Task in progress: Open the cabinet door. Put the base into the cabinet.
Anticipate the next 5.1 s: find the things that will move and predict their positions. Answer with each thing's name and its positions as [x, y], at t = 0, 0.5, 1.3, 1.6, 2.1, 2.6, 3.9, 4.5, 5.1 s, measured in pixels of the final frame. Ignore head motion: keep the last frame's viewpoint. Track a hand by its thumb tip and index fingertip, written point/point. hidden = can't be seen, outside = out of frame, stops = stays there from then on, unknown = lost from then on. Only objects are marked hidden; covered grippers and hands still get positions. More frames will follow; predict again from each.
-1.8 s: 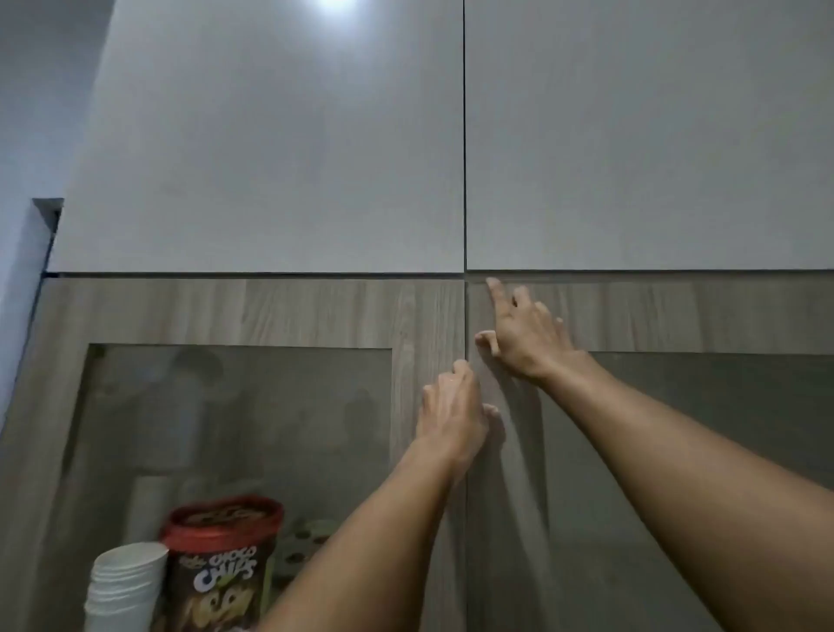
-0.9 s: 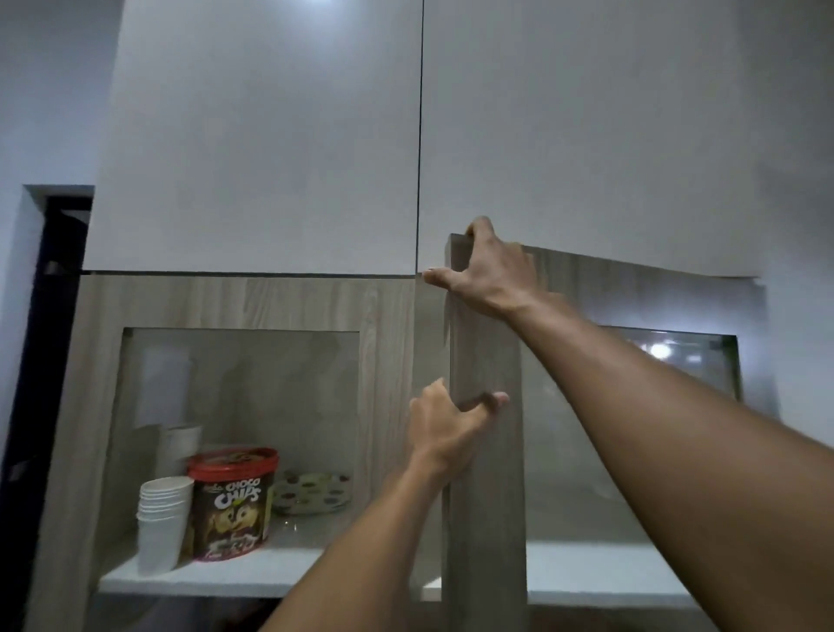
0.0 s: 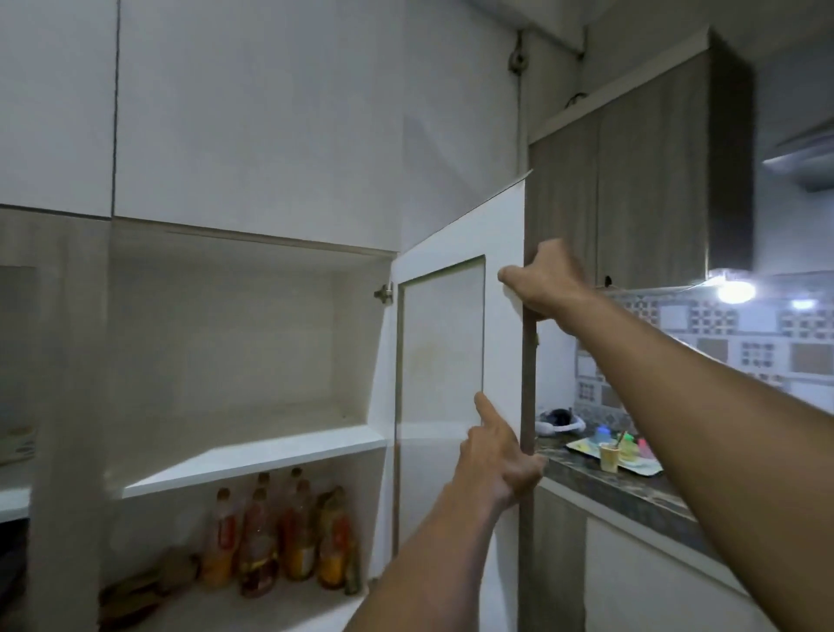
glass-panel cabinet door: [453, 437] [515, 425] [450, 451] stops
round black kettle base: hidden hidden hidden outside outside outside outside outside [210, 430]
round black kettle base: hidden hidden hidden outside outside outside outside [142, 507] [301, 415]
left hand: [545, 457]/[483, 389] [646, 440]/[592, 392] [525, 453]/[484, 403] [245, 583]/[193, 513] outside outside outside [7, 625]/outside [237, 461]/[202, 412]
right hand: [507, 275]/[519, 281] [625, 299]/[630, 307] [544, 365]/[526, 335] [283, 501]/[266, 454] outside outside outside [90, 575]/[147, 487] [278, 446]/[302, 403]

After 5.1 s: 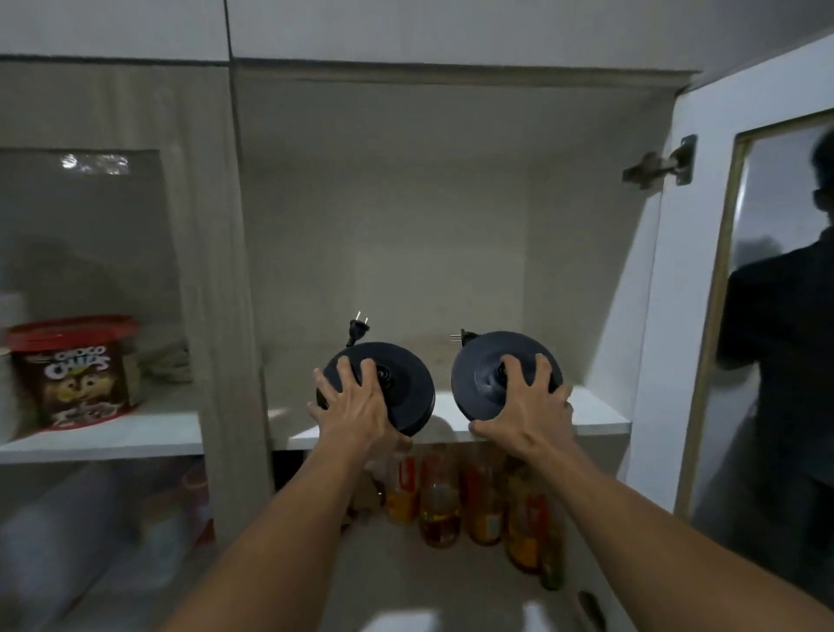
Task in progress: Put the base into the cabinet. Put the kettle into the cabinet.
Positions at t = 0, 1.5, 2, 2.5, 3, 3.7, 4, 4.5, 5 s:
round black kettle base: [378, 388] [401, 388] stops
round black kettle base: [506, 378] [477, 385] stops
steel kettle with black handle: hidden hidden hidden hidden hidden outside [318, 413] [395, 320] [395, 328]
steel kettle with black handle: hidden hidden hidden hidden hidden outside [523, 414] [496, 318] [480, 327]
left hand: [414, 439]/[368, 359] [355, 433]/[334, 420] unknown
right hand: [472, 423]/[505, 358] [421, 417]/[439, 385] outside unknown

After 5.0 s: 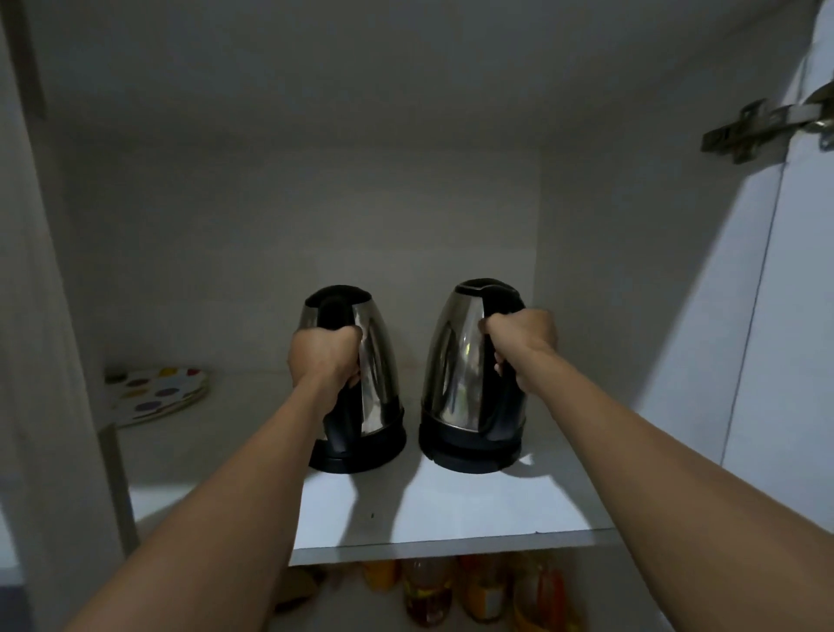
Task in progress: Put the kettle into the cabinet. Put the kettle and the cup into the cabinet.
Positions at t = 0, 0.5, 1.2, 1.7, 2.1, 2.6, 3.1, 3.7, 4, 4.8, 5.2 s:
round black kettle base: [361, 461] [361, 461] [389, 425] [393, 394] [388, 394] [374, 394] stops
round black kettle base: [469, 460] [469, 460] [438, 422] [440, 389] [443, 391] [458, 391] stops
steel kettle with black handle: [349, 375] [354, 380] [365, 352] [377, 332] [378, 331] [342, 323] stops
steel kettle with black handle: [476, 371] [477, 377] [459, 352] [453, 330] stops
left hand: [355, 342]/[357, 351] [358, 351]/[357, 362] [375, 397]/[362, 397] [384, 371]/[369, 372] [379, 393]/[361, 394] [264, 469]/[246, 437] unknown
right hand: [488, 332]/[488, 335] [474, 342]/[485, 348] [446, 394]/[473, 395] [445, 368]/[469, 364] [447, 388]/[487, 386] [344, 437]/[365, 420] unknown

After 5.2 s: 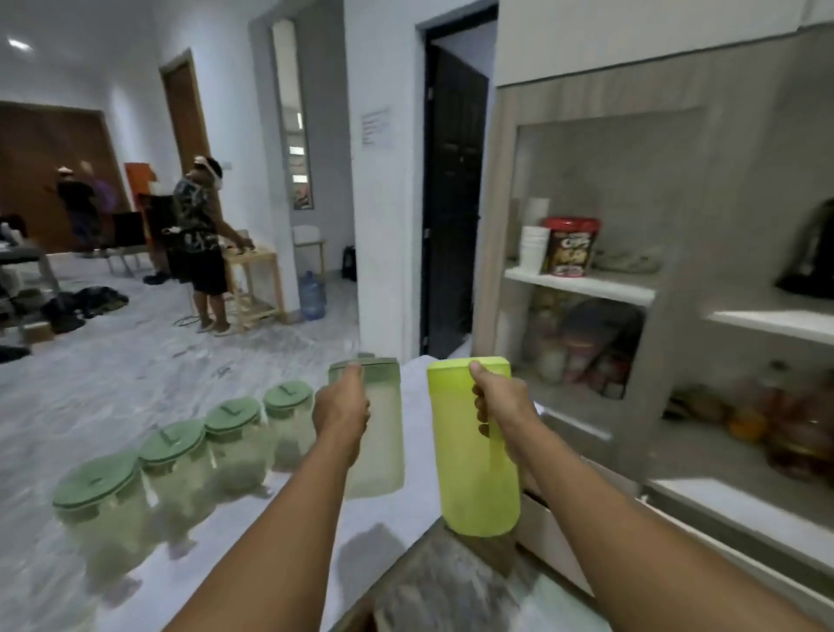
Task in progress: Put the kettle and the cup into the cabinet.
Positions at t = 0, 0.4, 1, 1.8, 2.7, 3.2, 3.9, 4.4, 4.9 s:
large lime-yellow pitcher: [474, 446] [809, 377] outside [762, 238] stops
small clear jug with green lid: [369, 426] [686, 323] [774, 254] [709, 242] [702, 245] stops
small clear jug with green lid: [107, 515] [107, 515] [107, 515] [107, 515] [107, 515] [107, 515] [107, 515] [107, 515] [91, 502]
left hand: [357, 363]/[368, 393] [700, 266]/[700, 297] [786, 221]/[786, 244] [717, 228]/[726, 240] [744, 265]/[718, 270] [699, 283]/[685, 290] [268, 450]/[264, 466] [121, 527]/[101, 545] [105, 509]/[101, 517]
right hand: [471, 363]/[474, 391] outside outside [785, 199]/[779, 222] [800, 245]/[791, 267] [760, 277]/[742, 301] [376, 394]/[370, 426] [194, 478]/[201, 483] [146, 491]/[160, 491]

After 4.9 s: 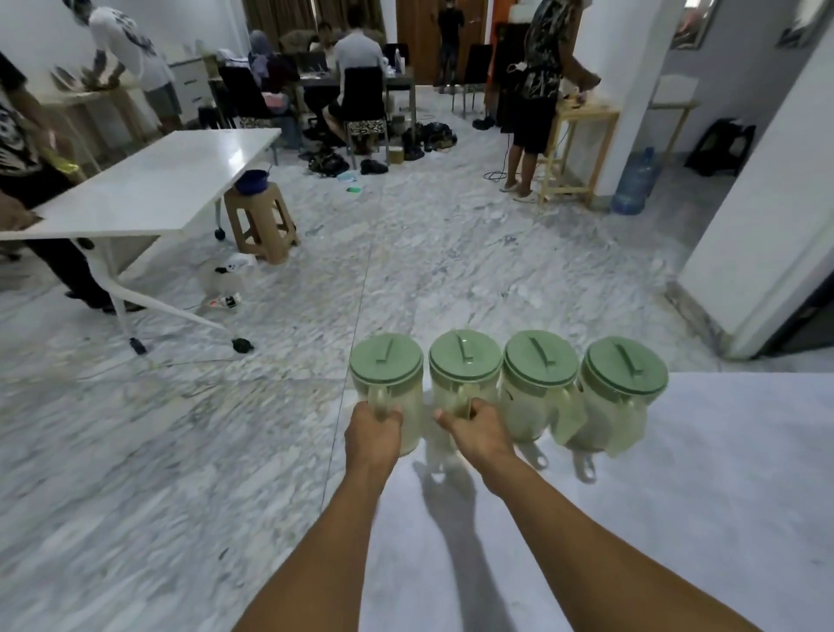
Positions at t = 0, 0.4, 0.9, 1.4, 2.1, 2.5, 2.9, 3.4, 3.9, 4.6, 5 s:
small clear jug with green lid: [387, 391] [357, 391] hidden hidden hidden hidden hidden hidden hidden hidden hidden
small clear jug with green lid: [465, 387] [456, 444] hidden hidden hidden hidden hidden hidden hidden hidden hidden
left hand: [395, 410]/[390, 411] [344, 392]/[351, 404] unknown
right hand: [433, 413]/[445, 416] [431, 448]/[439, 450] unknown

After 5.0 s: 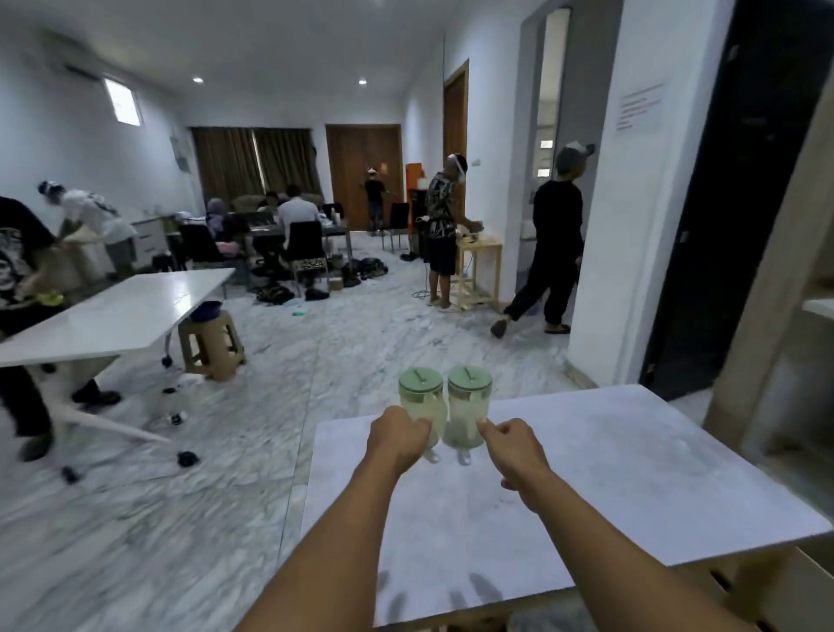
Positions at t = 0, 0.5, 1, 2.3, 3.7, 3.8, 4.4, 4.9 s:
small clear jug with green lid: [422, 403] [424, 390] [429, 409] outside outside outside outside hidden
small clear jug with green lid: [468, 405] [469, 390] [474, 409] hidden outside outside outside outside
left hand: [427, 417]/[408, 431] [451, 392]/[445, 409] [436, 384]/[444, 397] outside outside outside outside unknown
right hand: [482, 415]/[490, 439] [465, 399]/[480, 409] [483, 388]/[472, 405] unknown

